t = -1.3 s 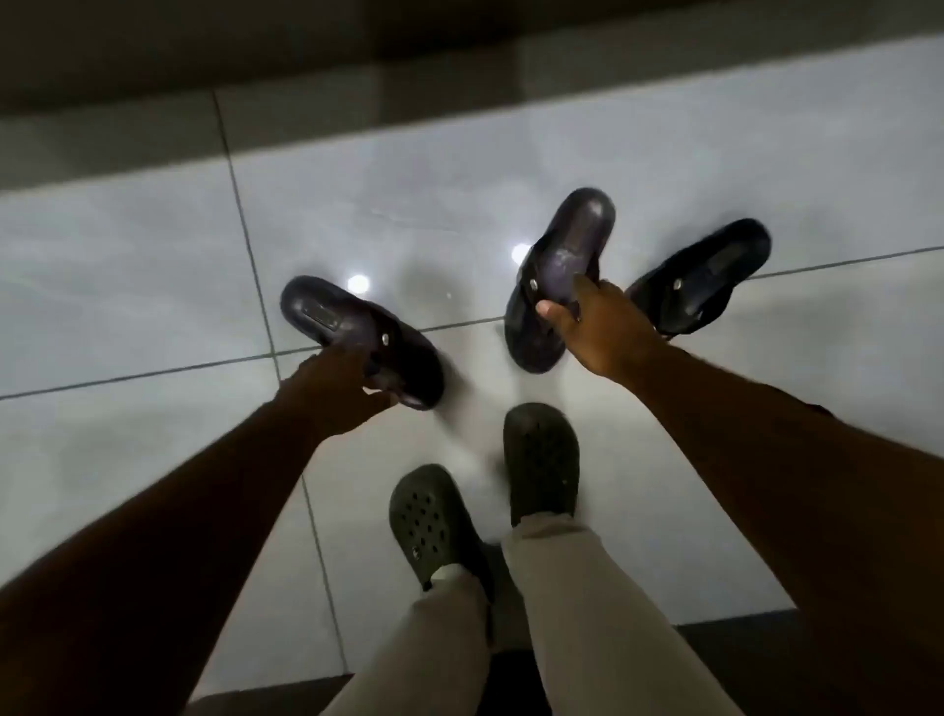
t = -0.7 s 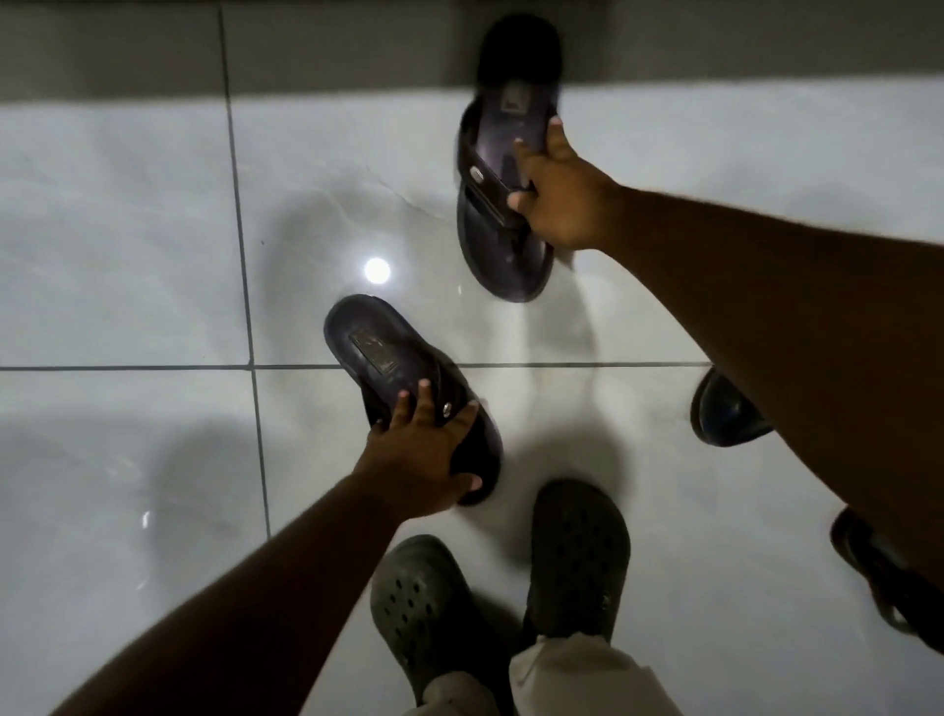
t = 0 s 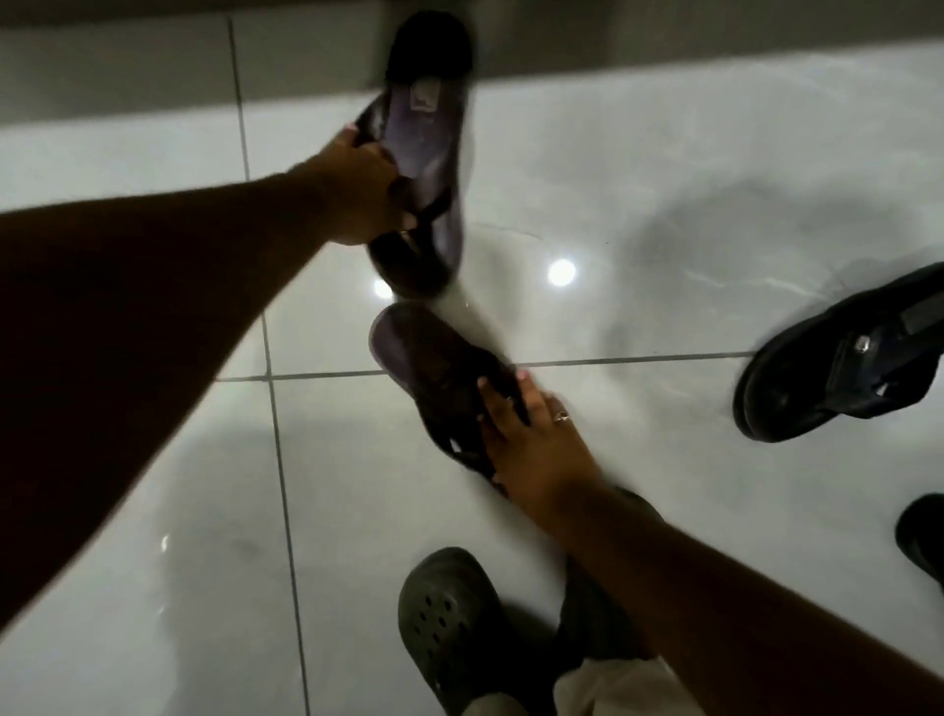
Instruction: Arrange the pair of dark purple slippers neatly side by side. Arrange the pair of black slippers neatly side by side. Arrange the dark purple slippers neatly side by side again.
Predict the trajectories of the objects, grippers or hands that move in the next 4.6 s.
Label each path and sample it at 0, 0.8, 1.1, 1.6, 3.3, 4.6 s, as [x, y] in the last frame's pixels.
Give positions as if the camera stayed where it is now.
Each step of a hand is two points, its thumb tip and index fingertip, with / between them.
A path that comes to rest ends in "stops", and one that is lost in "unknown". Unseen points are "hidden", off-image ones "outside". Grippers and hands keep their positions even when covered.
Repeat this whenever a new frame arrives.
dark purple slipper: [450, 393] [504, 247] [502, 249] [498, 216] [498, 216] [211, 263]
dark purple slipper: [420, 155] [415, 266] [413, 266] [411, 230] [411, 230] [102, 274]
black slipper: [848, 357] [848, 357] [848, 357] [848, 357] outside hidden
black slipper: [925, 537] [925, 537] [925, 537] [925, 537] [785, 221] hidden
left hand: [400, 221]/[381, 196] [420, 333]/[417, 292] [427, 324]/[417, 258] [748, 416]/[771, 313] [813, 297]/[787, 210] [107, 358]/[103, 263]
right hand: [497, 457]/[482, 398] [498, 317]/[508, 261] [487, 328]/[505, 247] [925, 499]/outside [832, 294]/[907, 215] [192, 338]/[183, 257]

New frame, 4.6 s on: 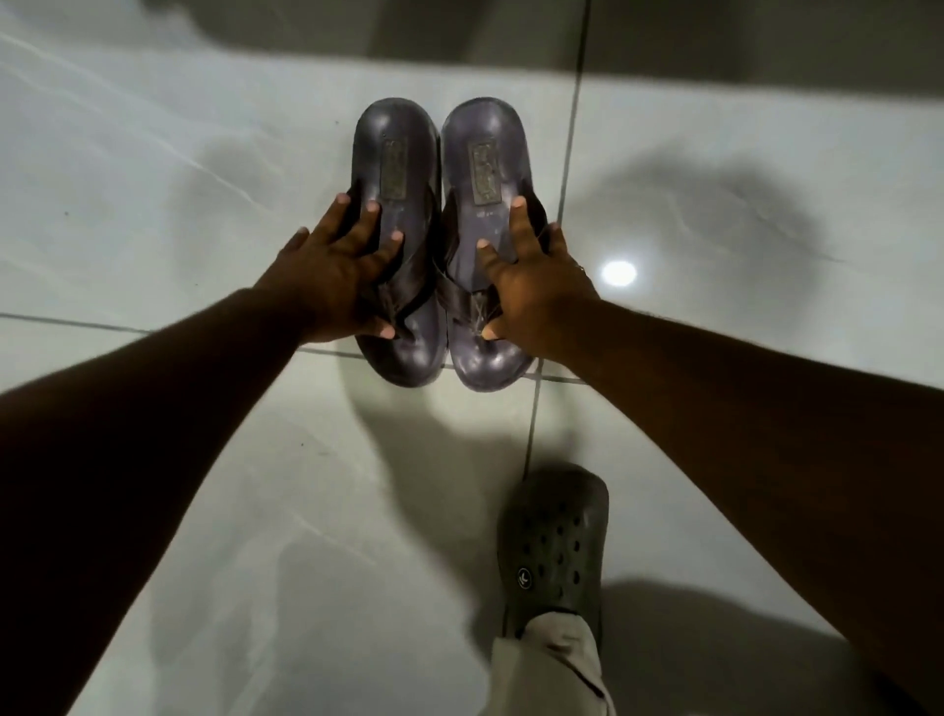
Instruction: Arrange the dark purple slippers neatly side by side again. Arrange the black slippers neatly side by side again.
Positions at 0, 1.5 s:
left hand: [390, 333]/[396, 229] outside
right hand: [480, 325]/[478, 236] outside

